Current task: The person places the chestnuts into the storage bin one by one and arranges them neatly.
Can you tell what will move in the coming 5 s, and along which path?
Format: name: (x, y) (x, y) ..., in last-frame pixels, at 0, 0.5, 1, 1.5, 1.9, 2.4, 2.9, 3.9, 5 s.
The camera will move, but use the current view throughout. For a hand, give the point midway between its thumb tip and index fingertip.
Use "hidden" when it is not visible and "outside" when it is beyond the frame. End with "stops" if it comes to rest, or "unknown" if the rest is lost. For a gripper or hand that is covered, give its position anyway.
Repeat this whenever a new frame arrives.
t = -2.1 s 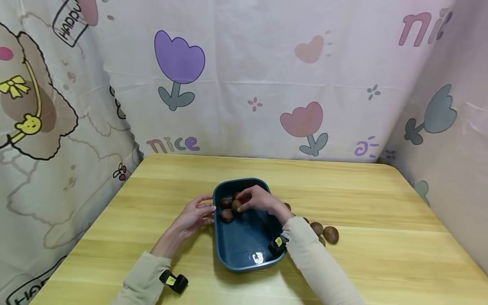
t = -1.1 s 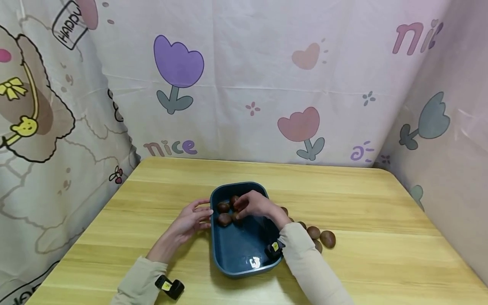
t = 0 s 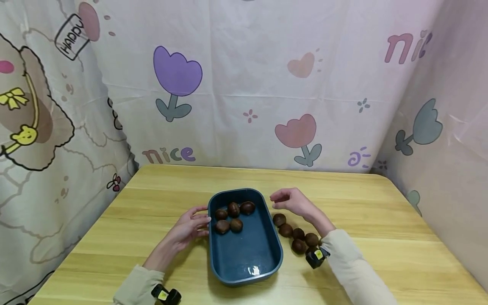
brown chestnut: (279, 219) (279, 219) (279, 219) (279, 218) (279, 209) (274, 201) (260, 204) (243, 218) (248, 221)
right hand: (268, 204) (273, 217) (272, 222) (273, 218) (273, 210) (270, 202) (254, 205) (235, 218) (258, 202)

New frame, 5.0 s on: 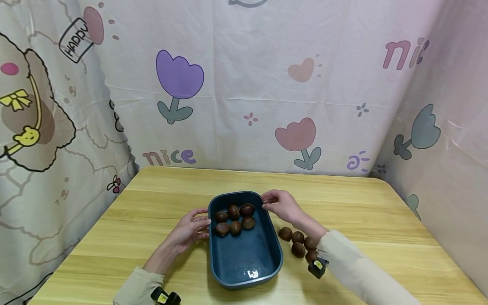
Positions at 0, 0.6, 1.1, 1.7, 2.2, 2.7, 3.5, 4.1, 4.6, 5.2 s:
brown chestnut: (285, 234) (285, 234) (285, 233) (284, 231) (279, 221) (272, 206) (241, 222) (227, 241) (222, 243) (224, 245)
right hand: (258, 204) (280, 229) (280, 237) (278, 236) (274, 226) (267, 210) (236, 225) (220, 246) (217, 247) (239, 226)

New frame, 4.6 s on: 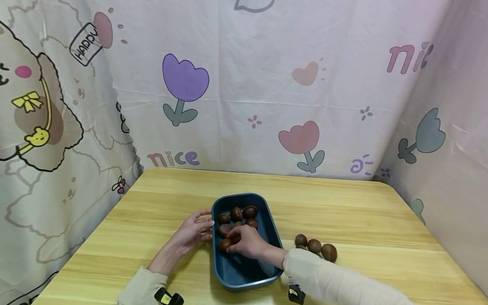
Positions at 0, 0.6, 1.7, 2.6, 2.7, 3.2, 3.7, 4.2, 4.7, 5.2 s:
brown chestnut: (301, 241) (301, 241) (301, 241) (299, 235) (298, 233) (294, 226) (282, 224) (271, 221) (253, 227) (241, 237)
right hand: (221, 248) (242, 228) (298, 241) (293, 238) (293, 237) (288, 228) (276, 226) (264, 223) (243, 230) (235, 241)

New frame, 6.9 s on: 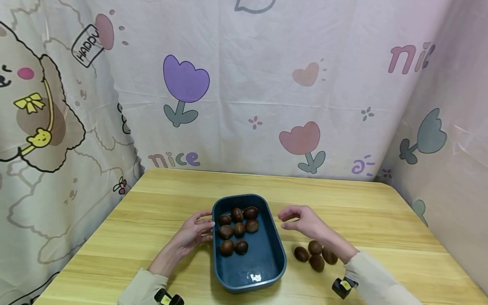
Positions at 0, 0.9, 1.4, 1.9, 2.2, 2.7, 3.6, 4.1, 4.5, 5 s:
brown chestnut: (329, 255) (331, 255) (332, 255) (325, 245) (315, 238) (292, 234) (266, 226) (248, 234) (247, 238) (251, 240)
right hand: (276, 223) (326, 257) (327, 263) (319, 252) (309, 242) (286, 237) (260, 228) (241, 238) stops

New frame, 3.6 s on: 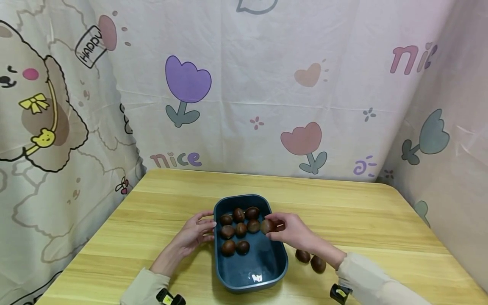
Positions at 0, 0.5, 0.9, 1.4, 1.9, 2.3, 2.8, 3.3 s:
brown chestnut: (268, 226) (249, 234) (248, 238) (253, 240) stops
right hand: (261, 228) (243, 238) (241, 241) (244, 241) (272, 224) (296, 240) (308, 249) (308, 248)

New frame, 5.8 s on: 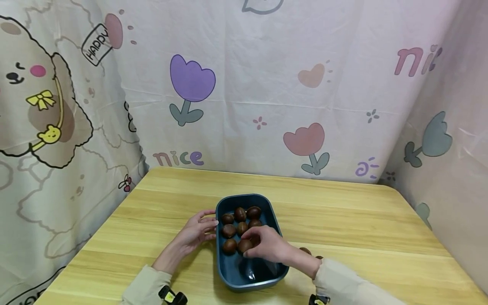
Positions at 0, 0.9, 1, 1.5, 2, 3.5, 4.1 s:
brown chestnut: (246, 245) (230, 264) stops
brown chestnut: (305, 252) (305, 252) (305, 252) (305, 252) (305, 252) (303, 253) (296, 241)
right hand: (237, 249) (224, 268) (225, 266) (248, 239) (276, 239) (296, 260) (289, 245)

